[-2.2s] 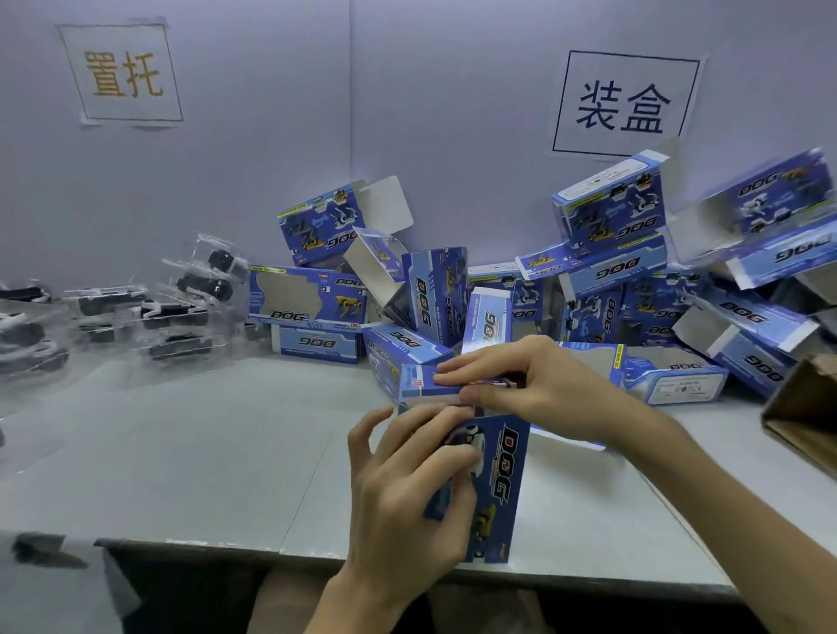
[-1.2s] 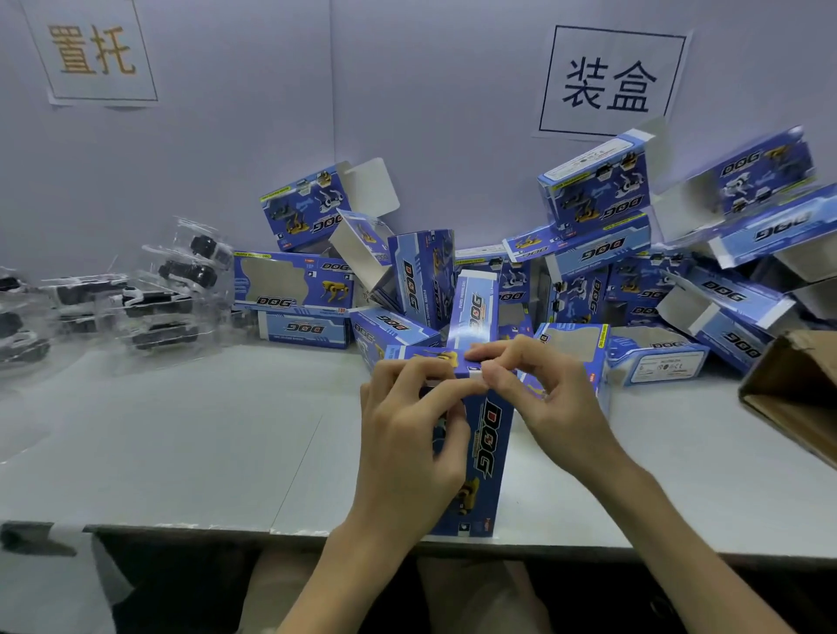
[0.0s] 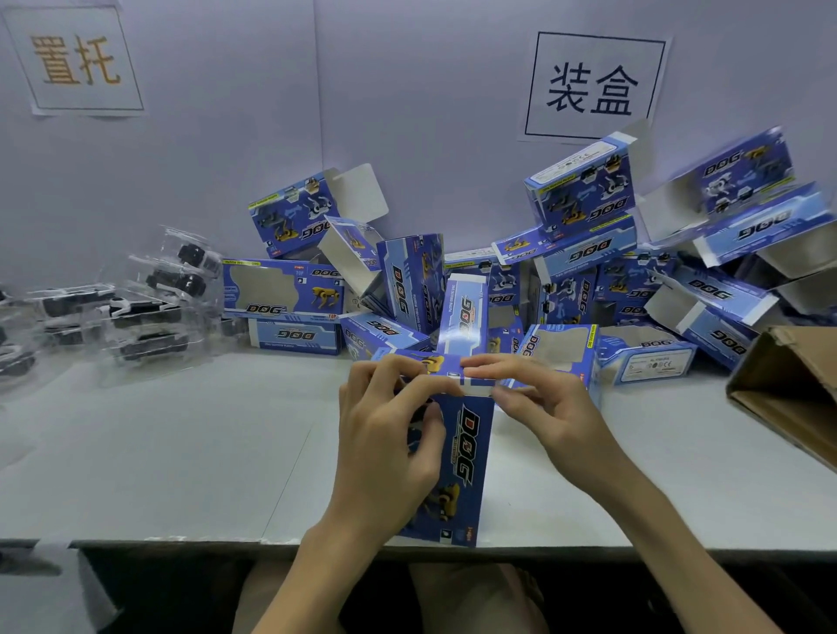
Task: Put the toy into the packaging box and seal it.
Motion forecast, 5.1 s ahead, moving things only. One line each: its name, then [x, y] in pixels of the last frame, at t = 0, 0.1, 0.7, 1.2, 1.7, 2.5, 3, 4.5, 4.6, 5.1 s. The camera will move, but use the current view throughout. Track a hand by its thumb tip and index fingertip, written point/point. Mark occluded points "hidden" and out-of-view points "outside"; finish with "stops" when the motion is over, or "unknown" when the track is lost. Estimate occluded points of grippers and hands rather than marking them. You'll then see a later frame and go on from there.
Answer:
blue DOG toy box: [442, 447] [440, 447] [436, 445] [436, 447] [436, 445] [434, 448] [424, 447] [468, 422] [479, 438] [728, 346]
left hand: [433, 404]/[454, 385] [434, 403]/[453, 385] [460, 426]/[429, 384] [465, 425]/[433, 387] [473, 423]/[443, 388] [460, 417]/[436, 373] [395, 387]/[398, 365] [510, 514]/[510, 506] [508, 538]/[509, 538] [439, 479]/[439, 406]
right hand: [494, 384]/[466, 376] [489, 391]/[465, 375] [457, 392]/[442, 371] [460, 387]/[444, 367] [444, 382]/[435, 373] [447, 415]/[441, 375] [436, 392]/[441, 397] [570, 401]/[503, 435] [588, 426]/[519, 452] [762, 410]/[732, 408]

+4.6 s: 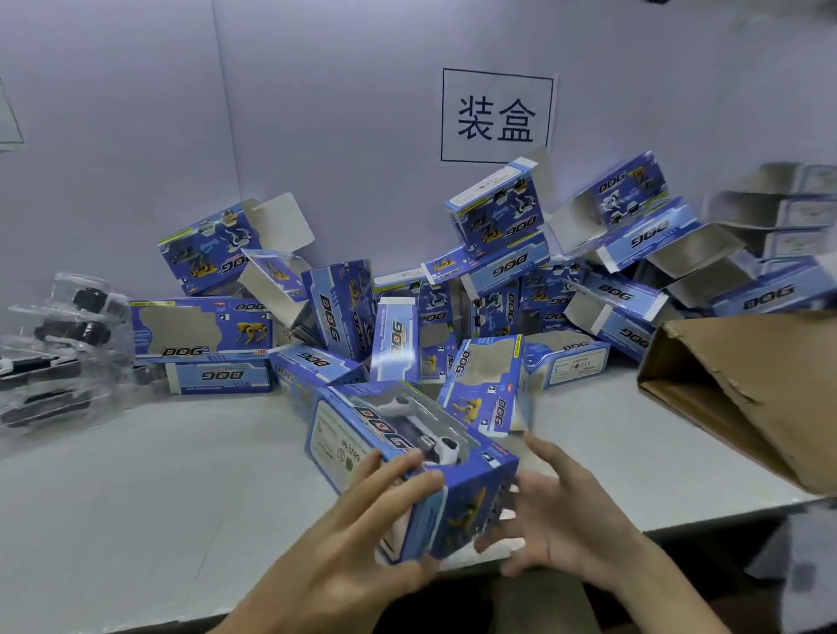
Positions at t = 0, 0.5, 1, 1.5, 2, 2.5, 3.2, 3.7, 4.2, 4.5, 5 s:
blue DOG toy box: [408, 464] [624, 345] outside hidden hidden hidden hidden hidden hidden hidden hidden
blue DOG toy box: [485, 383] [485, 383] [485, 383] [470, 389] [459, 390] [401, 460] [396, 475] hidden hidden hidden hidden
left hand: [438, 565]/[441, 563] [375, 512]/[369, 436] [386, 516]/[391, 466] [379, 517]/[384, 501] [382, 438]/[376, 438] [344, 441]/[350, 438] [328, 468]/[342, 445] unknown
right hand: [507, 438]/[451, 472] [653, 402]/[632, 402] [517, 450]/[540, 388] [479, 429]/[507, 404] [512, 368]/[513, 379] [479, 448]/[484, 435] [505, 440]/[486, 425] unknown

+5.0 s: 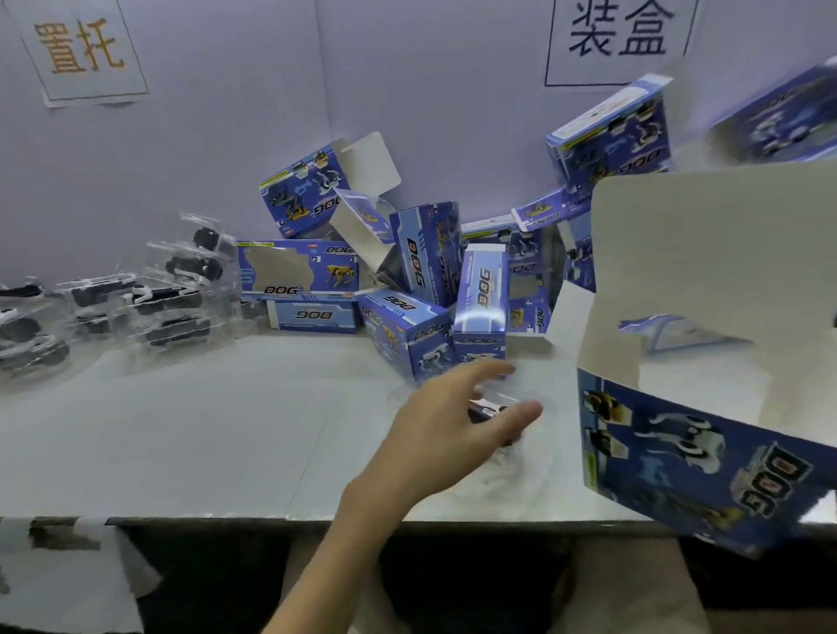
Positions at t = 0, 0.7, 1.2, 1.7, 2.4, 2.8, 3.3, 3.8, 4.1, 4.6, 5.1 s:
blue DOG toy box: hidden [327, 366] [327, 378] [353, 403] [380, 382] [473, 420] [498, 424] [503, 428] [506, 427] [507, 430] [507, 418]
robot dog toy in clear tray: hidden [477, 413] [559, 388] [547, 387] [447, 297] [461, 337] [482, 355] hidden hidden hidden hidden

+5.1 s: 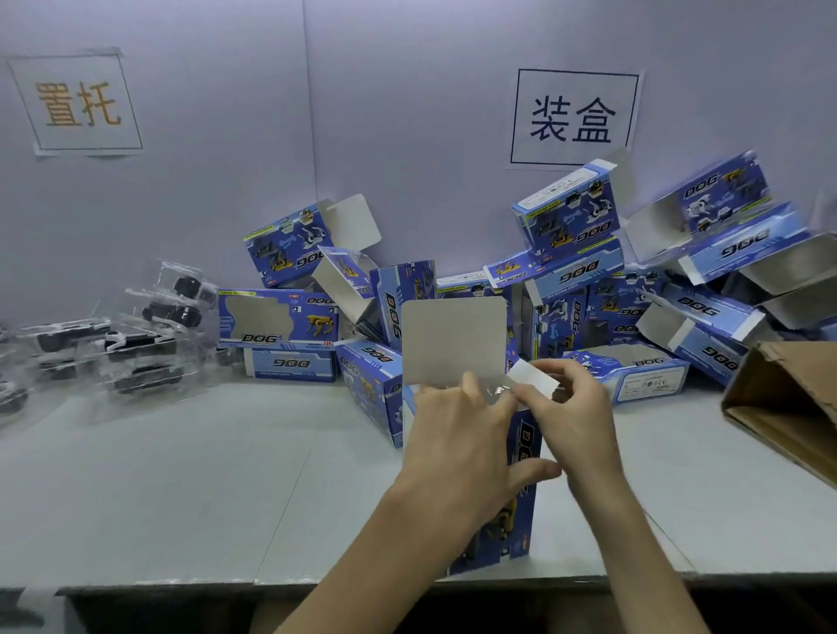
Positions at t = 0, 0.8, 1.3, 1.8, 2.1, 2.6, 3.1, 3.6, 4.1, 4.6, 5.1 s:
left hand: [560, 455]/[511, 382] [549, 454]/[495, 383] [538, 462]/[502, 402] [528, 457]/[499, 395] [528, 460]/[493, 409] [514, 438]/[499, 369] [484, 440]/[504, 388] [455, 450]/[464, 413] [456, 443]/[456, 416] [452, 450]/[457, 419] [481, 449]/[490, 403]
right hand: [513, 380]/[528, 364] [522, 364]/[497, 362] [402, 233]/[417, 284] [405, 256]/[431, 312] [405, 276]/[443, 322] [404, 293]/[459, 334] [457, 367]/[429, 358] [461, 399]/[433, 376] [465, 394]/[441, 377] [479, 394]/[435, 383] [503, 404]/[500, 402]

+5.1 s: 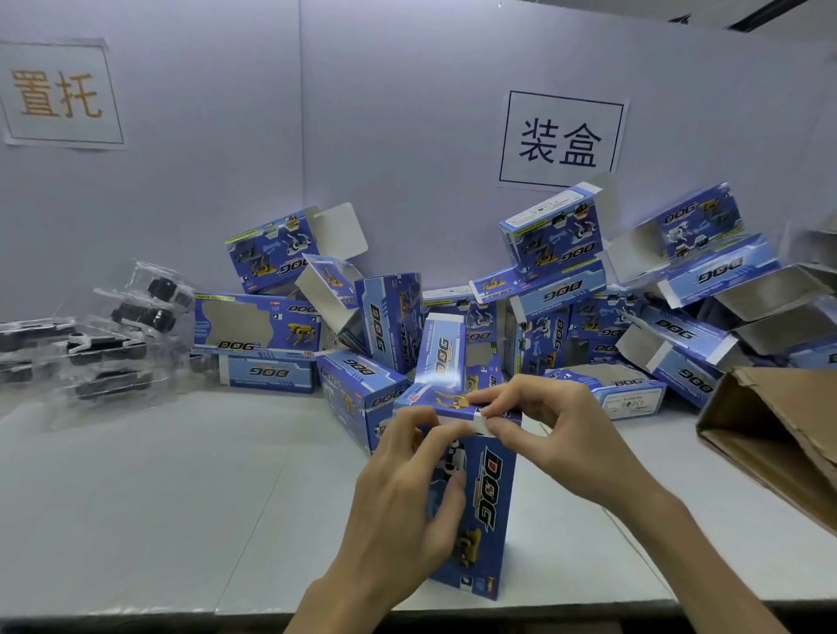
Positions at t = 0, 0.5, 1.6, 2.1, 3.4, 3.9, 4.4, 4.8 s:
blue DOG toy box: [460, 494] [463, 492] [455, 490] [453, 492] [456, 494] [457, 499] [492, 493] [636, 445]
left hand: [464, 471]/[474, 423] [493, 456]/[500, 421] [449, 418]/[448, 392] [418, 423]/[428, 398] [415, 426]/[435, 416] [422, 433]/[438, 418] [484, 586]/[522, 470] [459, 558]/[463, 451]
right hand: [487, 424]/[484, 423] [503, 423]/[492, 404] [497, 442]/[491, 423] [500, 442]/[490, 431] [498, 442]/[485, 423] [494, 437]/[480, 423] [588, 451]/[523, 474] [712, 507]/[684, 495]

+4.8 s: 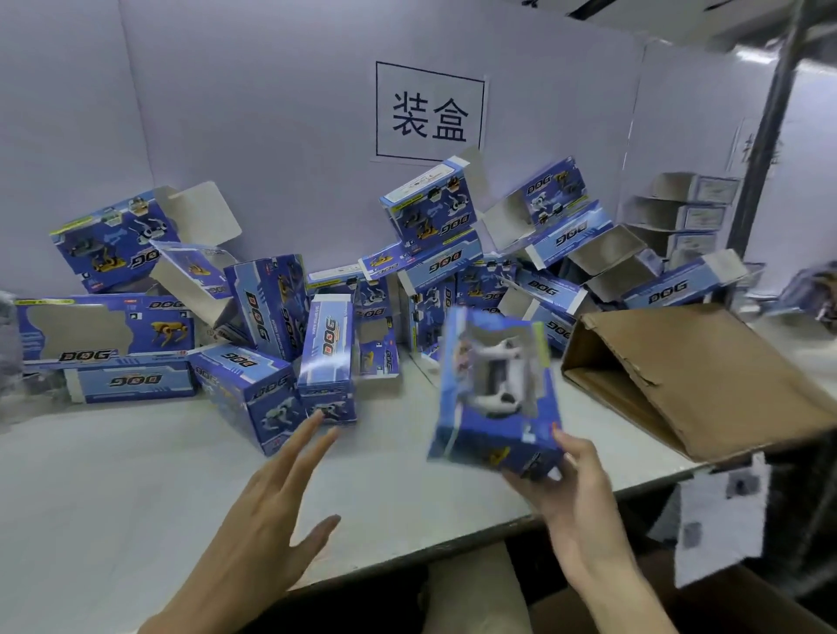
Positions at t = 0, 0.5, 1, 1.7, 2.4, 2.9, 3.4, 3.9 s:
blue DOG toy box: [497, 392] [695, 342] hidden hidden hidden hidden hidden hidden
blue DOG toy box: [328, 357] [328, 357] [328, 357] [346, 316] [306, 377] [247, 422] [250, 434] hidden
left hand: [346, 527]/[338, 427] [319, 505]/[320, 476] [270, 435]/[230, 376] [300, 331]/[312, 337] [276, 413]/[258, 335] [186, 372]/[188, 348] [195, 404]/[216, 403] unknown
right hand: [547, 432]/[530, 427] [457, 445]/[453, 420] [335, 404]/[342, 338] [410, 358]/[414, 329] [355, 320]/[375, 356] [321, 354]/[328, 390] [333, 373]/[331, 397] unknown

